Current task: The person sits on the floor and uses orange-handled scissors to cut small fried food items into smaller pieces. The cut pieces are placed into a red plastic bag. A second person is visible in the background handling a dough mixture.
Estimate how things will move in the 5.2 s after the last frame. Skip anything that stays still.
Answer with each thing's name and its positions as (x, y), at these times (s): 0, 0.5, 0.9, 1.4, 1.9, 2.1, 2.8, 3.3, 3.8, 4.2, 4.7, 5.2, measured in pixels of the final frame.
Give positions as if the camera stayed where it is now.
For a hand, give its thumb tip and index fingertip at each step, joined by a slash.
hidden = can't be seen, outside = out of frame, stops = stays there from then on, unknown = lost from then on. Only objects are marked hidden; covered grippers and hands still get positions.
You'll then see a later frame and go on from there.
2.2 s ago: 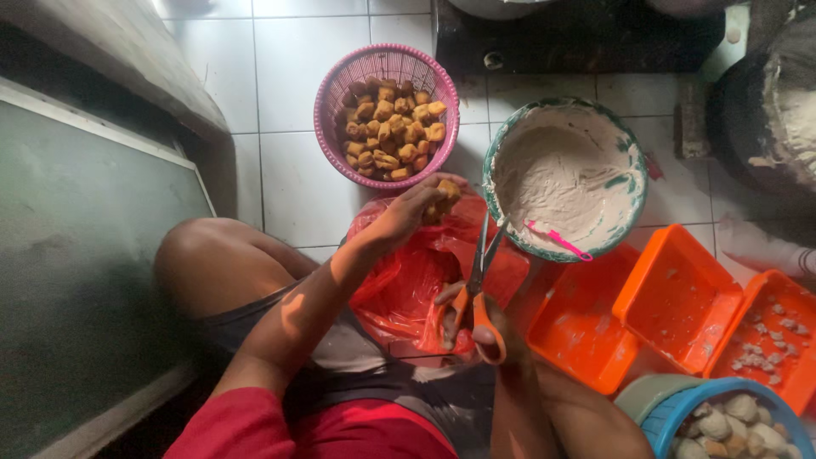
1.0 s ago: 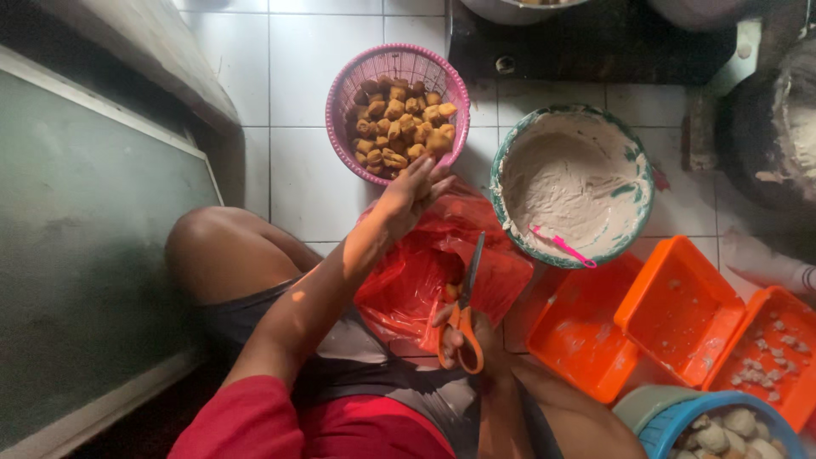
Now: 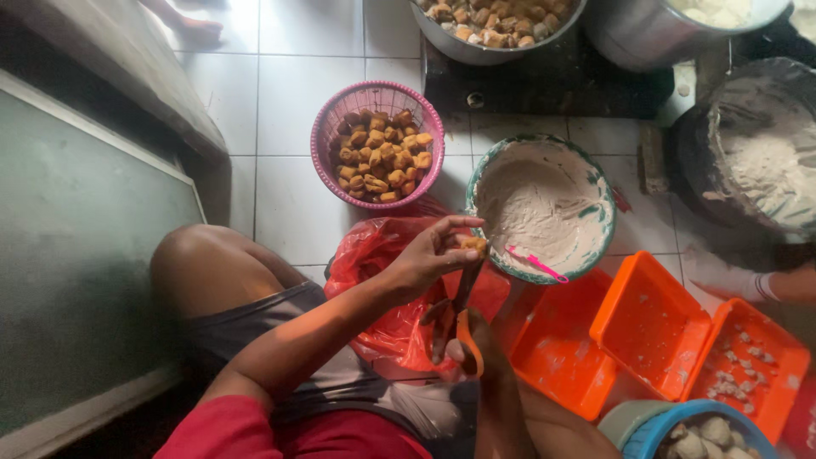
orange-handled scissors: (460, 306) (466, 290) (462, 279) (460, 272) (473, 267) (516, 279) (489, 270) (535, 264) (545, 290) (439, 291) (448, 297) (468, 288)
red plastic bag: (405, 300) (405, 300) (405, 300) (405, 300) (405, 300) (405, 300) (388, 264) (410, 259) (416, 271) (408, 275) stops
fried tofu cube: hidden hidden hidden hidden hidden hidden hidden hidden hidden (437, 199) (455, 222) (409, 174)
fried tofu cube: hidden hidden hidden hidden hidden hidden hidden hidden hidden (421, 220) (433, 238) (401, 195)
left hand: (470, 255)/(478, 225) (392, 147)/(364, 115) outside outside (410, 173)/(416, 136) (397, 283)/(392, 283) (413, 258)/(423, 265) (427, 277)/(429, 284) (411, 287)/(409, 292) (435, 191)/(450, 206) (452, 213)/(461, 236) (403, 177)/(425, 194)
right hand: (456, 337)/(434, 315) (449, 313)/(441, 305) (438, 307)/(440, 302) (437, 292)/(437, 286) (467, 278)/(458, 277) (482, 285)/(489, 273) (454, 281)/(468, 274) (498, 263)/(513, 260) (510, 295)/(530, 283) (446, 328)/(405, 297) (461, 336)/(412, 309) (449, 312)/(442, 305)

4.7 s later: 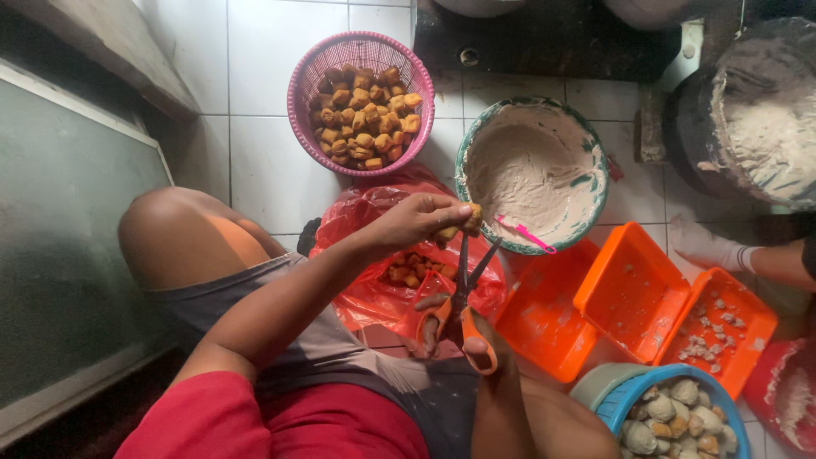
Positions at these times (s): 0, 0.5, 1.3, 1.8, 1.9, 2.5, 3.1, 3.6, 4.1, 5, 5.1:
orange-handled scissors: (460, 297) (477, 280) (451, 293) (454, 291) (453, 292) (440, 286) (460, 274) (450, 283) (448, 292) (503, 293) (516, 292)
fried tofu cube: (471, 215) (416, 152) hidden hidden hidden hidden hidden hidden hidden hidden hidden
fried tofu cube: (446, 232) (407, 176) (447, 187) (456, 199) (457, 207) (451, 237) hidden hidden hidden hidden hidden
fried tofu cube: hidden hidden (417, 200) (423, 206) (425, 212) (422, 243) (440, 218) (457, 194) (466, 243) hidden hidden
left hand: (469, 207)/(476, 229) (409, 156)/(433, 176) (444, 194)/(448, 199) (456, 206)/(460, 207) (457, 215)/(461, 217) (442, 242)/(450, 241) (400, 140)/(410, 147) (450, 191)/(464, 190) (462, 247)/(467, 246) (376, 125)/(376, 126) unknown
right hand: (477, 344)/(420, 305) (456, 305)/(448, 297) (450, 323)/(424, 305) (457, 342)/(421, 323) (456, 344)/(421, 323) (424, 309)/(418, 303) (444, 290)/(435, 291) (468, 328)/(412, 302) (430, 323)/(418, 313) (494, 302)/(474, 308) (504, 308)/(485, 307)

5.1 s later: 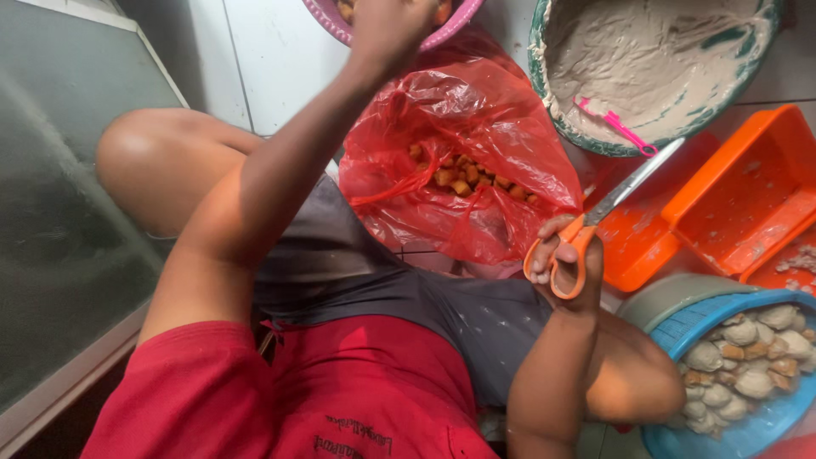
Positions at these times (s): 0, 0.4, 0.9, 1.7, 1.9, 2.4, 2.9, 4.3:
orange-handled scissors: (590, 221) (597, 226) (539, 207) (537, 252) (524, 239) (518, 221) (523, 215) (653, 251)
fried tofu cube: hidden hidden (468, 107) (557, 174) (551, 178) (537, 167) (472, 88) hidden
right hand: (571, 242)/(545, 234) (579, 261)/(551, 242) (503, 247)/(511, 209) (576, 326)/(481, 264) (515, 294)/(482, 260) (493, 256)/(484, 241) (506, 231)/(493, 229) (612, 262)/(636, 238)

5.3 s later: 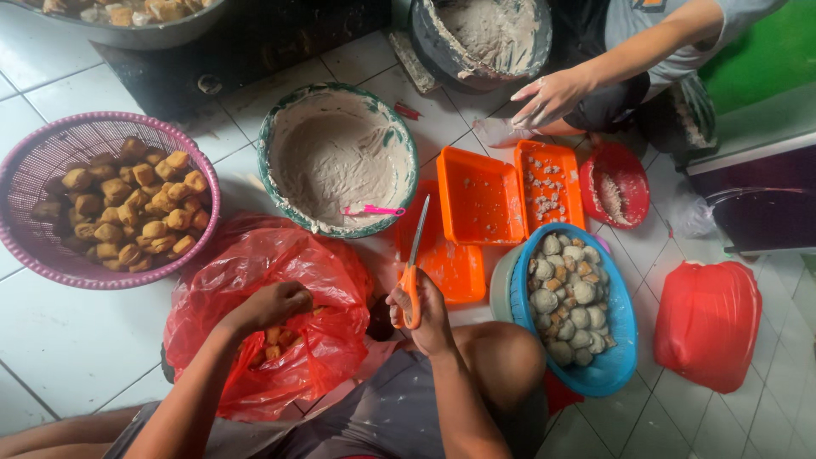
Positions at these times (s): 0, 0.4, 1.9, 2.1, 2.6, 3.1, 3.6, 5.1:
orange-handled scissors: (411, 265) (403, 271) (390, 267) (401, 274) (410, 282) (407, 286) (472, 282) (471, 282)
handful of fried tofu cubes: hidden hidden (82, 238) (72, 233) (74, 204) (61, 192) (182, 158) (480, 50)
left hand: (304, 302)/(303, 310) (298, 338)/(292, 340) (120, 262)/(81, 227) (114, 247)/(65, 222) (97, 215)/(67, 205) (42, 198)/(86, 173) (179, 163)/(195, 153) (263, 200)/(263, 198)
right hand: (396, 292)/(396, 273) (392, 297)/(391, 274) (382, 291)/(382, 273) (393, 299)/(392, 280) (400, 307)/(397, 286) (400, 314)/(396, 293) (460, 309)/(459, 286) (455, 311)/(461, 282)

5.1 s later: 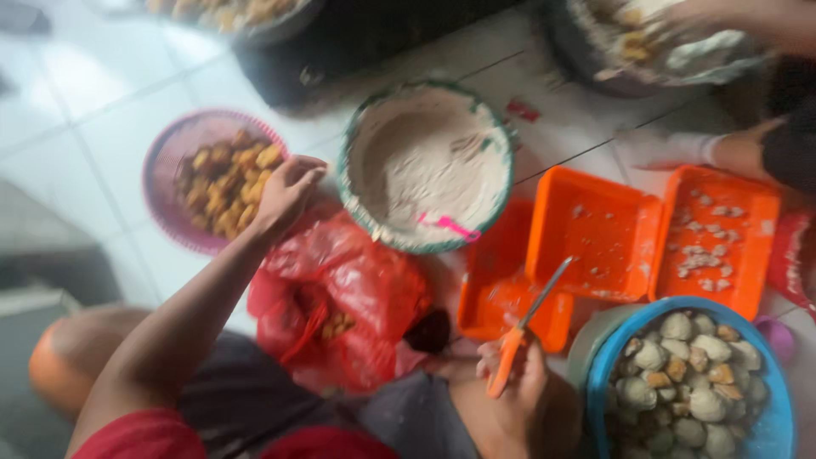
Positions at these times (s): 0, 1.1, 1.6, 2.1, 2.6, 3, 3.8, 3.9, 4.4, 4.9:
orange-handled scissors: (520, 328) (443, 326) (377, 334) (371, 384) (374, 353) (381, 328) (387, 327) (375, 332) (369, 343) (370, 352)
fried tofu cube: hidden hidden (317, 245) (310, 269) (318, 302) (322, 287) hidden hidden hidden hidden
fried tofu cube: hidden hidden (293, 246) (284, 265) (288, 292) (294, 288) (303, 234) (330, 244) (315, 237) (302, 237)
left hand: (329, 174)/(333, 172) (345, 335)/(345, 321) (322, 265)/(329, 248) (305, 286)/(320, 262) (305, 316)/(320, 287) (303, 288)/(317, 285) (297, 236)/(314, 225) (322, 251)/(339, 242) (298, 245)/(325, 226) (295, 243)/(314, 228)
right hand: (487, 353)/(509, 322) (431, 362)/(437, 312) (395, 397)/(370, 343) (408, 442)/(360, 392) (389, 417)/(367, 364) (383, 381)/(376, 352) (387, 366)/(378, 347) (378, 365)/(369, 350) (381, 417)/(355, 364) (391, 429)/(362, 369)

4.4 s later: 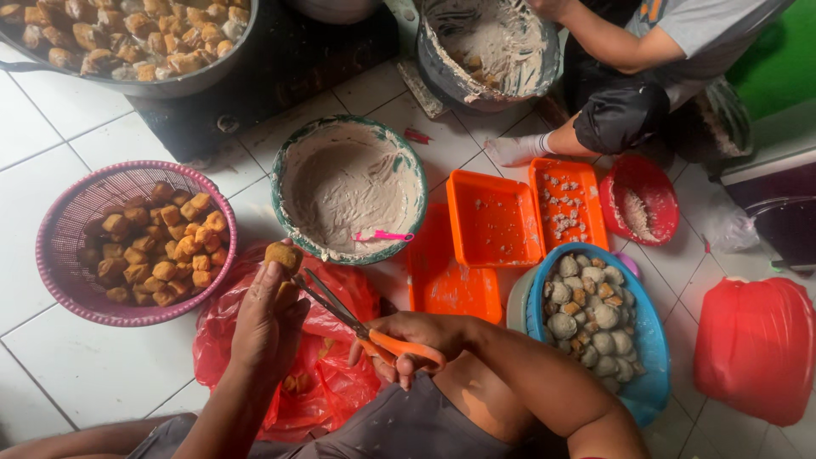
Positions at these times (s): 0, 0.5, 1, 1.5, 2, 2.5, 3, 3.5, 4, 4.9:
orange-handled scissors: (362, 331) (370, 331) (368, 339) (381, 325) (383, 301) (360, 342) (356, 351) (366, 348) (369, 334) (386, 304)
fried tofu cube: (282, 258) (272, 257) (299, 265) (344, 300) hidden hidden hidden hidden hidden hidden
fried tofu cube: (286, 293) (280, 290) (299, 306) (319, 323) (270, 276) (267, 282) (277, 270) (331, 303) (318, 312) hidden
left hand: (270, 265)/(286, 248) (269, 261)/(281, 247) (297, 278)/(313, 260) (346, 312)/(349, 294) (254, 281)/(270, 266) (270, 294)/(258, 272) (259, 286)/(275, 269) (317, 317)/(322, 312) (324, 329)/(315, 309) (243, 328)/(244, 321)
right hand: (398, 384)/(353, 361) (416, 371)/(363, 360) (418, 362)/(363, 370) (392, 375)/(379, 356) (386, 340)/(376, 324) (386, 374)/(361, 373) (394, 383)/(356, 384) (401, 393)/(357, 377) (373, 375)/(367, 360) (394, 348)/(383, 332)

